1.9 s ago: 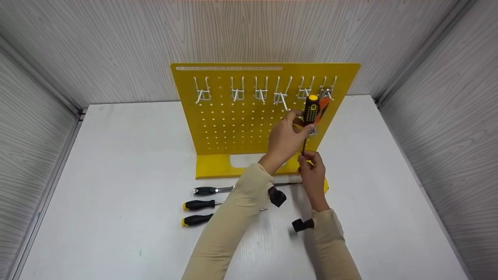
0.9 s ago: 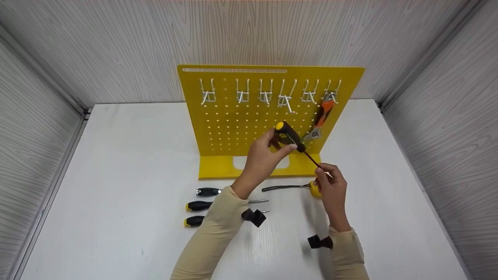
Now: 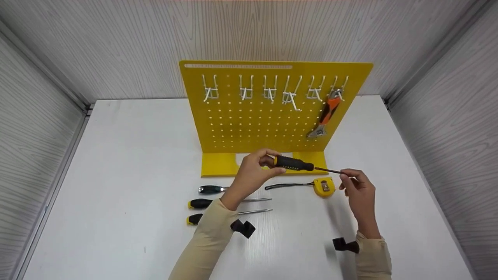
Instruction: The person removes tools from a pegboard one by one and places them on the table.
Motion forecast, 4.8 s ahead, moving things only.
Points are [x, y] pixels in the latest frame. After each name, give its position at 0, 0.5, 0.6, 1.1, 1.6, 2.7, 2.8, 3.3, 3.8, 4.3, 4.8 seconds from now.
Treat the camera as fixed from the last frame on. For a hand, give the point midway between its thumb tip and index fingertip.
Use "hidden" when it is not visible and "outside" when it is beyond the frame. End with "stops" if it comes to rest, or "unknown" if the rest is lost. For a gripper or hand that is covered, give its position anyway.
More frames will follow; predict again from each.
black and yellow screwdriver with dotted grip: [308, 166] [310, 180] [309, 181] [308, 192] [307, 195] [304, 200] stops
left hand: [280, 159] [282, 176] [281, 179] [280, 190] [278, 193] [274, 198] [274, 198] [274, 199] [274, 197] [275, 191] [275, 180]
right hand: [337, 169] [341, 176] [340, 178] [337, 188] [335, 191] [330, 197] [329, 197] [329, 197] [332, 195] [337, 191] [343, 182]

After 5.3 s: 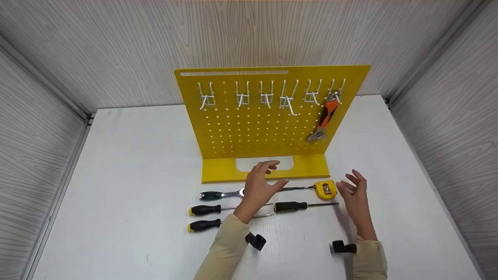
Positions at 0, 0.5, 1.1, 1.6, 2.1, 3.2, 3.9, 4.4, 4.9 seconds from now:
orange and black adjustable wrench: [325, 117] [325, 117] [325, 117] [325, 117] [325, 117] [324, 119] [323, 123] [323, 129] [325, 131]
left hand: [282, 167] [293, 155] [308, 132] [311, 118] [319, 116] [324, 108] [325, 110] [326, 113] [327, 117]
right hand: [341, 172] [336, 157] [331, 150] [331, 143] [321, 139] [313, 135] [309, 141] [311, 148] [313, 152]

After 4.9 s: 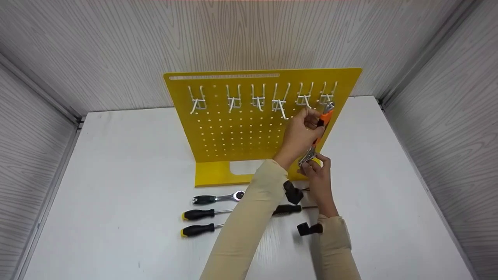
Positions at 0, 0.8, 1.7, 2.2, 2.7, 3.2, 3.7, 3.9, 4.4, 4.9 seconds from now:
orange and black adjustable wrench: [318, 134] [324, 141] [311, 156] [304, 168] [299, 177] [301, 192] [303, 204] [303, 208] [305, 217] [305, 224]
left hand: [319, 119] [324, 129] [302, 142] [289, 155] [281, 172] [282, 191] [283, 205] [282, 208] [283, 217] [280, 222]
right hand: [306, 154] [310, 160] [315, 169] [316, 176] [319, 183] [325, 191] [328, 199] [330, 203] [332, 212] [331, 220]

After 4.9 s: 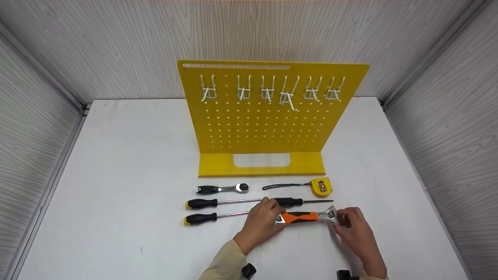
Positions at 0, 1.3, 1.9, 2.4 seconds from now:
left hand: [282, 214] [280, 216] [279, 210] [271, 202]
right hand: [332, 215] [328, 217] [334, 204] [333, 198]

